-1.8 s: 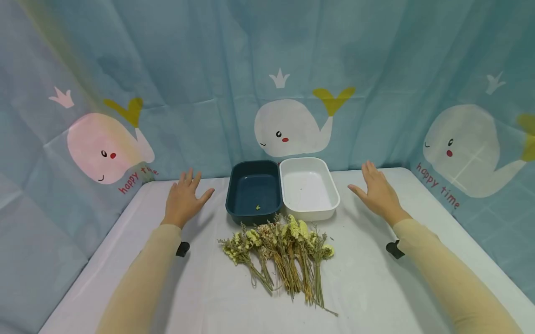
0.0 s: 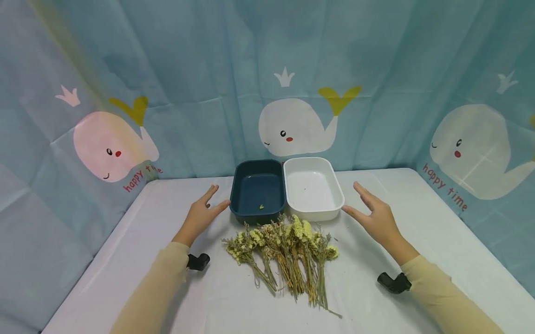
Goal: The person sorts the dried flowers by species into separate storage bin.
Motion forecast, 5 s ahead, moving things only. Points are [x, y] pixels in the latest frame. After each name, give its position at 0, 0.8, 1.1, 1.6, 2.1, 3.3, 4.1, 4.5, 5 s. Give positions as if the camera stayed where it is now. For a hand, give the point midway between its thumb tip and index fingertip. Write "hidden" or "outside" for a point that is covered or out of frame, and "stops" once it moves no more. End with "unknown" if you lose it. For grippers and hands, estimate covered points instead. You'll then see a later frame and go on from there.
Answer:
small yellow dried flower bunch: [303, 234] [303, 234] [303, 234] [303, 234] [303, 234] [303, 234] [304, 234] [309, 228] [302, 209]
left hand: [215, 192] [220, 198] [221, 198] stops
right hand: [343, 197] [332, 217] [327, 224] [319, 234] [310, 244] [300, 251] [298, 251] [304, 242] [299, 224]

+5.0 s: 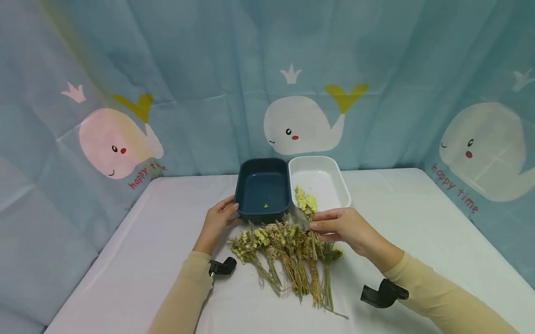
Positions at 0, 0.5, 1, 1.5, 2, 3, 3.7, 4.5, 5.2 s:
small yellow dried flower bunch: [308, 209] [302, 195] [280, 174] [267, 168] [260, 172] hidden [257, 192] stops
right hand: [305, 224] [296, 209] [273, 184] [258, 176] [250, 180] unknown

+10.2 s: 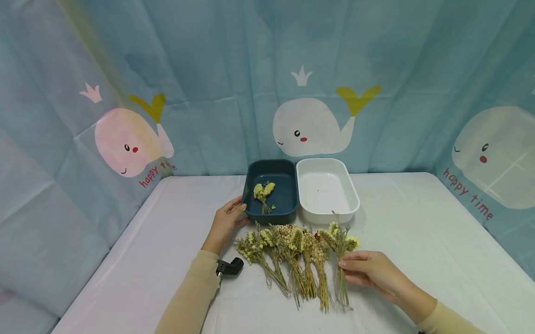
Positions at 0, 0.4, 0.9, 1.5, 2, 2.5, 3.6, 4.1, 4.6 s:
yellow dried flower bunch with green stems: [340, 256] [337, 244] [328, 221] [298, 196] [283, 184] [276, 179] [267, 190] [267, 194] [273, 194]
right hand: [331, 265] [328, 253] [320, 230] [294, 203] [277, 188] [268, 182] [259, 192] [259, 198] [260, 192]

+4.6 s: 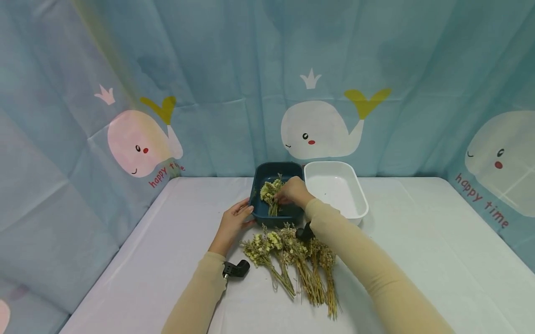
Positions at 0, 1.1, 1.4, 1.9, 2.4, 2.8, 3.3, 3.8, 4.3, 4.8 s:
yellow dried flower bunch with wispy sprigs: [300, 261] [300, 261] [300, 261] [300, 261] [300, 261] [300, 261] [301, 260] [302, 257] [304, 253] [304, 248]
right hand: [267, 195] [295, 216] [301, 232] [303, 251] [300, 261] [296, 269] [295, 273] [296, 270] [299, 264] [299, 260]

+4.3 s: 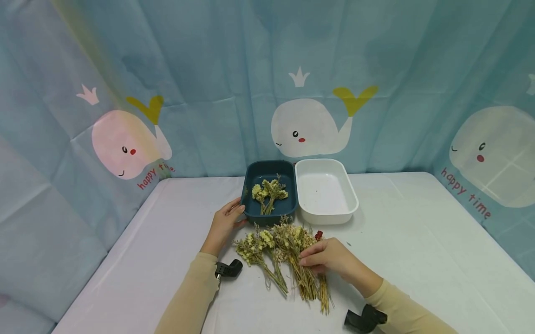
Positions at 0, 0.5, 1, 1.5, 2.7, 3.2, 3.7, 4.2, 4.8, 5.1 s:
yellow dried flower bunch with wispy sprigs: [296, 250] [296, 246] [300, 253] [305, 255] [311, 231] [292, 198] [277, 186] [268, 187] [265, 191] [265, 192]
right hand: [291, 262] [291, 258] [294, 265] [301, 267] [306, 242] [287, 206] [271, 189] [260, 188] [259, 195] [258, 196]

